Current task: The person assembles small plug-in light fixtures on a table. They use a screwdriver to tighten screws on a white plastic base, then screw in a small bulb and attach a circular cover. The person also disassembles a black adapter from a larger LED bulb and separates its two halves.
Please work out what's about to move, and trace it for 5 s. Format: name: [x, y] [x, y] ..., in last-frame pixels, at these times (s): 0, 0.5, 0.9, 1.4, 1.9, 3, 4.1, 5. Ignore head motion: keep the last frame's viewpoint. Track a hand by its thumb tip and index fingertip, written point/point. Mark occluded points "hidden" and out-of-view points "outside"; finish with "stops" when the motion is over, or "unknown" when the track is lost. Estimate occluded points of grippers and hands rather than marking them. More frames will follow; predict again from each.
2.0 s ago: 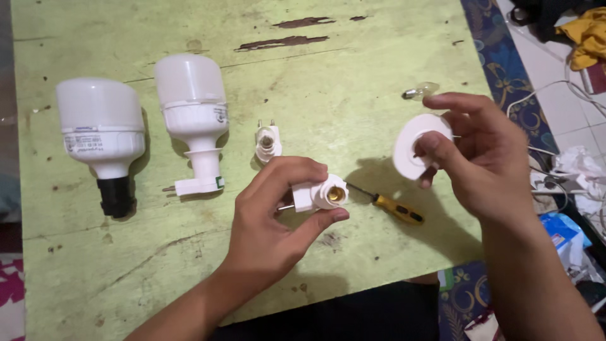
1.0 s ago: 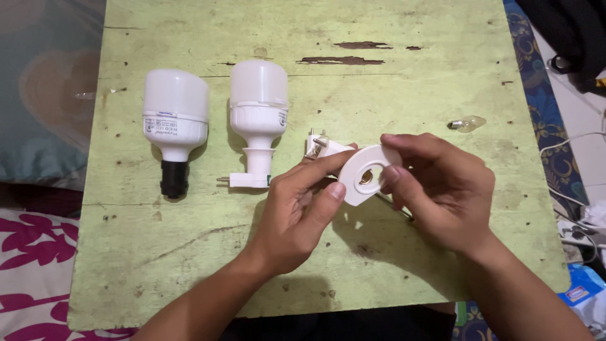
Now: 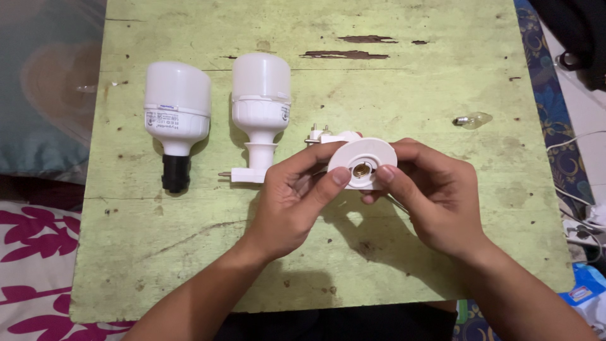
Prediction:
white circular plastic cover: [363, 163] [367, 169] [366, 173] [361, 175] [353, 177] [359, 175] [358, 180] [364, 177]
white plug-in socket base with switch: [337, 140] [340, 144] [337, 151] [336, 152] [331, 148] [334, 150] [326, 171] [336, 160]
left hand: [343, 176]/[356, 147] [346, 182]/[361, 150] [346, 185]/[362, 159] [345, 190]/[356, 160] [343, 187]/[352, 156] [334, 179]/[360, 154] [337, 173]/[353, 157] [344, 170]/[353, 130]
right hand: [385, 173]/[370, 161] [383, 182]/[374, 164] [383, 182]/[377, 161] [379, 182]/[370, 165] [374, 186]/[366, 168] [387, 177]/[370, 165] [382, 181]/[367, 165] [360, 211]/[384, 143]

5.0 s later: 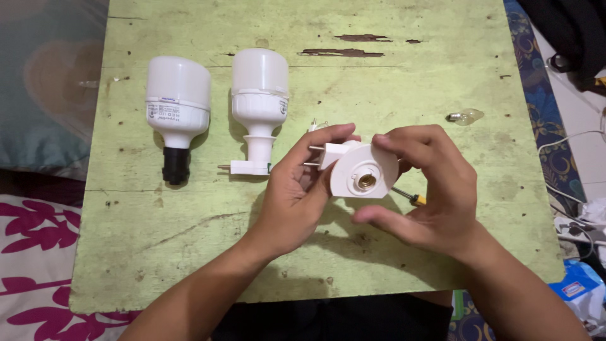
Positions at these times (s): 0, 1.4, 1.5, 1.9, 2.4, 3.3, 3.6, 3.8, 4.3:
white circular plastic cover: [364, 171] [340, 191] [337, 190] [353, 191] [351, 188] [351, 187] [353, 193] [355, 194] [334, 172]
white plug-in socket base with switch: [336, 154] [351, 195] [348, 194] [357, 200] [353, 196] [354, 196] [355, 201] [358, 203] [336, 180]
left hand: [344, 164]/[353, 126] [326, 151]/[361, 151] [326, 149]/[359, 146] [335, 160]/[373, 160] [326, 156]/[366, 165] [332, 154]/[368, 162] [328, 163]/[360, 163] [330, 165]/[363, 169] [298, 138]/[336, 145]
right hand: [359, 205]/[383, 138] [345, 210]/[347, 165] [342, 211]/[352, 160] [342, 211]/[366, 161] [350, 211]/[367, 158] [340, 223]/[365, 155] [333, 219]/[365, 160] [330, 221]/[370, 160] [437, 113]/[434, 90]

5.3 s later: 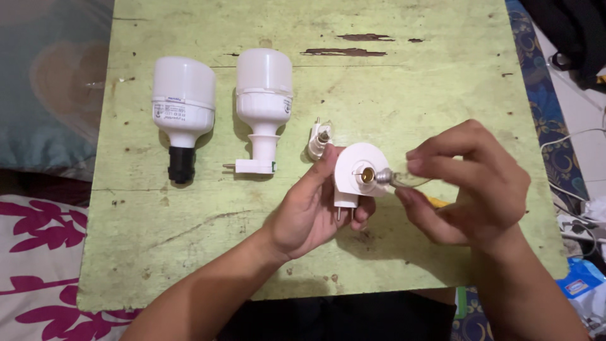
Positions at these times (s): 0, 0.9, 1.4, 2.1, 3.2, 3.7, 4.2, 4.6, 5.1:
white circular plastic cover: [361, 169] [359, 167] [354, 161] [351, 161] [364, 168] [364, 170] [362, 167] [372, 168] [393, 184]
white plug-in socket base with switch: [347, 197] [345, 194] [341, 188] [341, 186] [353, 193] [351, 193] [349, 191] [359, 194] [388, 216]
small clear candle bulb: [401, 177] [382, 171] [375, 166] [371, 152] [385, 164] [384, 165] [381, 163] [396, 165] [422, 161]
left hand: [325, 145]/[376, 170] [328, 146]/[372, 167] [325, 143]/[371, 164] [324, 155]/[364, 161] [340, 170]/[365, 167] [340, 169]/[364, 171] [338, 171]/[362, 167] [348, 171]/[370, 167] [379, 226]/[385, 182]
right hand: [399, 178]/[420, 160] [383, 178]/[397, 158] [375, 178]/[396, 155] [388, 153]/[382, 134] [383, 165]/[391, 150] [373, 172]/[381, 155] [376, 181]/[385, 152] [384, 174]/[389, 145] [430, 180]/[440, 115]

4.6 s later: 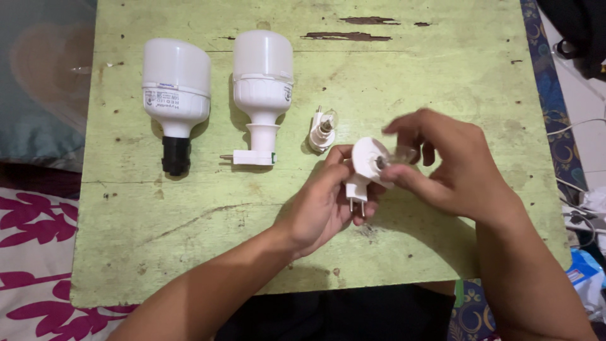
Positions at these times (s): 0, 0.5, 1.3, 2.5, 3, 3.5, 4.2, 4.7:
white circular plastic cover: [371, 160] [393, 177] [393, 182] [383, 179] [384, 178] [382, 184] [376, 162] [376, 148]
white plug-in socket base with switch: [358, 187] [389, 210] [381, 219] [369, 199] [368, 201] [364, 208] [356, 186] [351, 162]
small clear candle bulb: [396, 156] [424, 152] [409, 158] [413, 157] [406, 153] [404, 159] [402, 137] [403, 135]
left hand: [346, 163]/[368, 159] [379, 220]/[385, 175] [364, 208]/[399, 190] [380, 223]/[372, 162] [384, 229]/[366, 169] [394, 229]/[370, 173] [381, 216]/[356, 166] [353, 177]/[342, 155]
right hand: [383, 167]/[388, 136] [432, 172]/[442, 103] [429, 172]/[427, 111] [438, 162]/[392, 129] [421, 181]/[393, 138] [412, 182]/[428, 139] [412, 185]/[430, 107] [373, 193]/[417, 92]

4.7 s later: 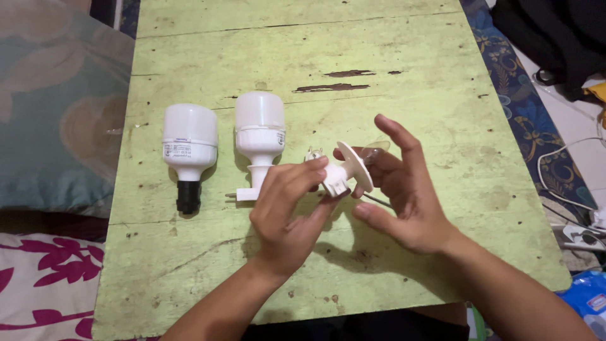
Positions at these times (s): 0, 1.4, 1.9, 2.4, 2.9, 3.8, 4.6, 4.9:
white circular plastic cover: [355, 166] [349, 150] [338, 159] [339, 160] [339, 158] [333, 170] [335, 164] [333, 170]
white plug-in socket base with switch: [335, 179] [345, 175] [341, 180] [342, 183] [343, 182] [333, 191] [338, 187] [335, 191]
small clear candle bulb: [375, 153] [348, 121] [341, 129] [341, 131] [340, 129] [342, 142] [341, 135] [339, 141]
left hand: [340, 194]/[324, 171] [337, 190]/[333, 159] [337, 191]/[331, 173] [339, 192]/[331, 188] [328, 188]/[331, 180] [341, 202]/[325, 176] [332, 193]/[326, 182] [343, 200]/[327, 182]
right hand: [358, 207]/[381, 120] [357, 193]/[368, 144] [352, 191]/[357, 151] [353, 192]/[357, 154] [352, 193]/[359, 147] [345, 198]/[353, 167] stops

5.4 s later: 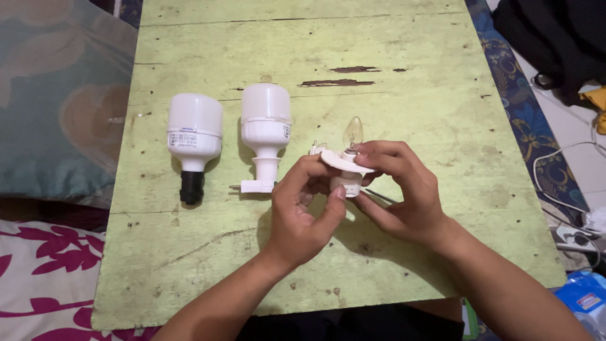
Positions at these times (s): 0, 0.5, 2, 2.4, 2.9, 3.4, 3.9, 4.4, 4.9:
white circular plastic cover: [345, 162] [363, 146] [386, 129] [388, 125] [392, 121] [399, 119] [401, 114] [401, 115] [400, 100]
white plug-in socket base with switch: [347, 184] [361, 168] [383, 142] [384, 140] [389, 134] [396, 131] [398, 126] [397, 128] [395, 112]
small clear candle bulb: [353, 134] [371, 115] [390, 118] [394, 116] [396, 113] [404, 110] [406, 106] [406, 107] [406, 91]
small plug-in night light with bulb, no cover: [317, 149] [317, 149] [327, 154] [339, 138] [350, 124] [356, 119] [357, 110] [357, 109] [354, 104]
left hand: [342, 192]/[337, 177] [326, 184]/[334, 163] [330, 171]/[319, 126] [338, 159]/[328, 118] [355, 145]/[344, 111] [360, 137]/[350, 115] [358, 131]/[350, 110] [361, 132]/[350, 107] [336, 180]/[330, 162]
right hand: [353, 191]/[362, 155] [363, 180]/[378, 141] [378, 149]/[386, 112] [382, 142]/[397, 106] [385, 137]/[404, 102] [395, 137]/[412, 98] [392, 132]/[412, 96] [390, 133]/[412, 95] [405, 128]/[424, 87]

